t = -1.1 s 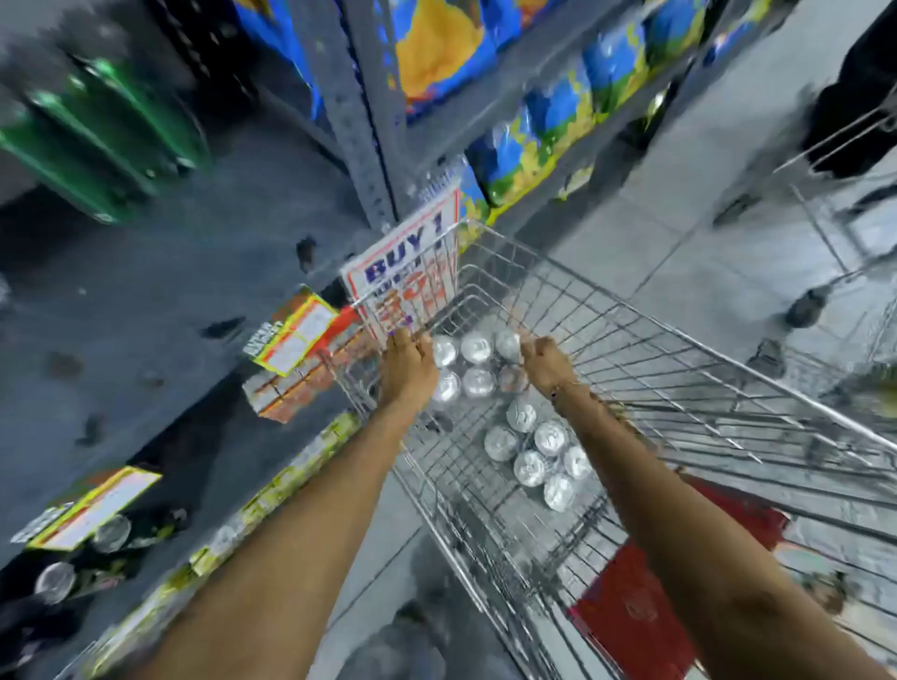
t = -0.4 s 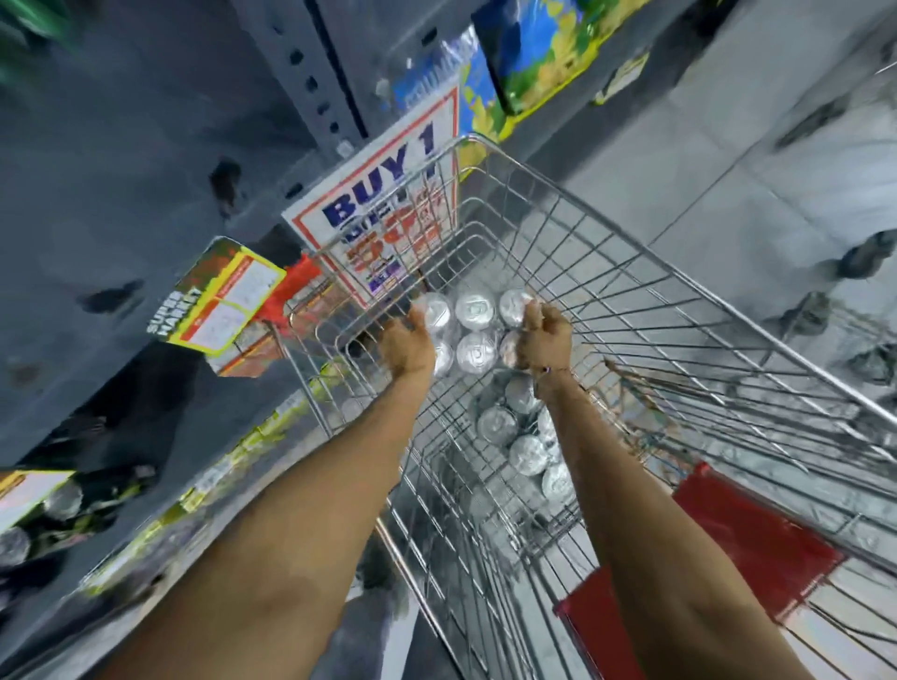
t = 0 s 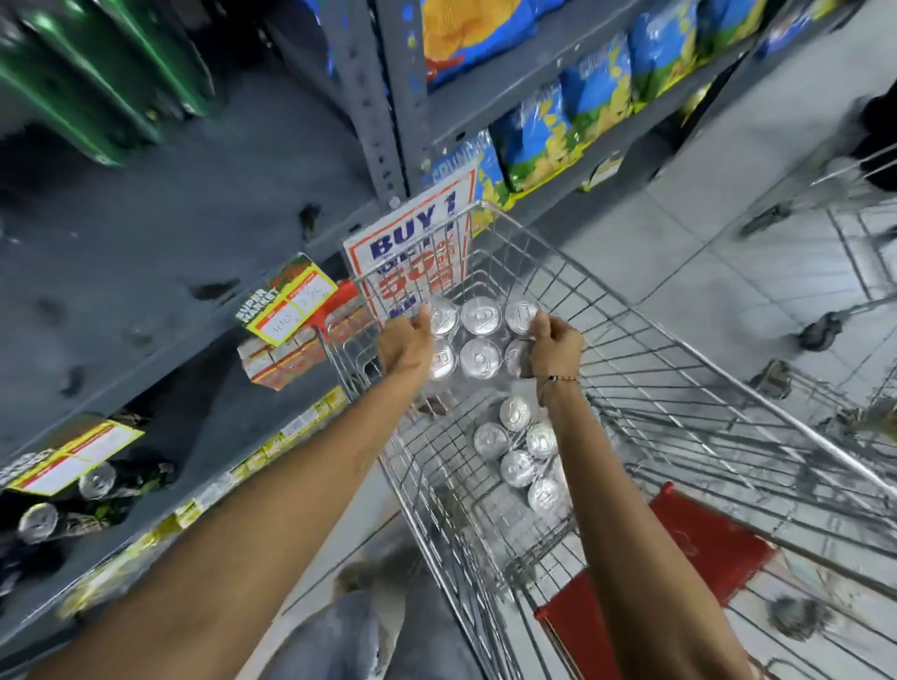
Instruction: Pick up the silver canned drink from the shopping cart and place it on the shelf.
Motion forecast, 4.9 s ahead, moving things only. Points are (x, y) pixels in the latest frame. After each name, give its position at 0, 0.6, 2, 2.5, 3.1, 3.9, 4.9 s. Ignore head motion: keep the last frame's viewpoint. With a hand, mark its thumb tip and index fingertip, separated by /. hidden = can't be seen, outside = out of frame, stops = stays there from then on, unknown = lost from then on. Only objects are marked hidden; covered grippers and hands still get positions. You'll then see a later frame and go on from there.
six-pack of silver Diet Coke cans: (481, 341) (319, 262) outside outside stops
six-pack of green cans with silver tops: (521, 456) (521, 456) (521, 456) (521, 456) (529, 456) (497, 385) (82, 204)
left hand: (426, 301)/(427, 335) (20, 283)/(3, 349) outside (403, 371)/(410, 377) (507, 412)/(503, 398) (433, 349)/(424, 360) outside
right hand: (541, 313)/(526, 320) (302, 165)/(301, 215) outside (471, 366)/(466, 370) (563, 470)/(567, 485) (564, 362)/(558, 396) (62, 70)/(138, 109)

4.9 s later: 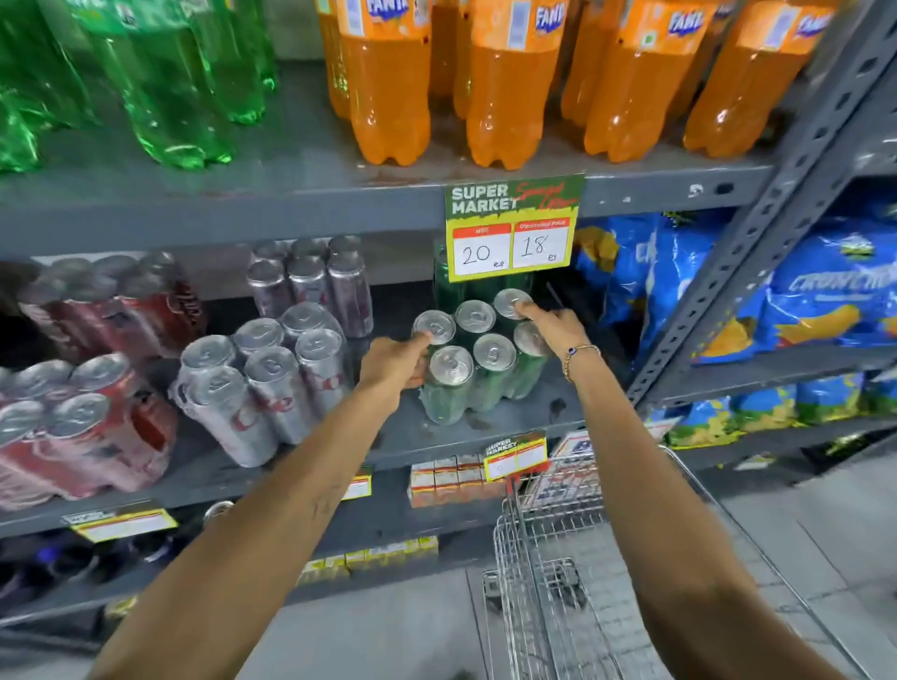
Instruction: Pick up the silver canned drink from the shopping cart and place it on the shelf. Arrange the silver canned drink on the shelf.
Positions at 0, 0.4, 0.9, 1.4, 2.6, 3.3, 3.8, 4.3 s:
six-pack of silver Diet Coke cans: (266, 381) (266, 381) (266, 381) (266, 381) (266, 381) (286, 376) (326, 373) (335, 380)
six-pack of green cans with silver tops: (479, 359) (482, 353) (486, 351) (516, 355) stops
left hand: (430, 331)/(427, 352) (421, 325)/(421, 357) (418, 359)/(439, 360) (453, 359)/(469, 363) (451, 362)/(468, 365) (164, 398)/(192, 384) (215, 386)/(262, 384) (221, 399)/(270, 394)
right hand: (514, 303)/(531, 329) (528, 287)/(525, 325) (549, 324)/(521, 339) (574, 338)/(543, 354) (583, 342)/(553, 352) (337, 316)/(332, 326) (379, 345)/(344, 358) (384, 356)/(362, 358)

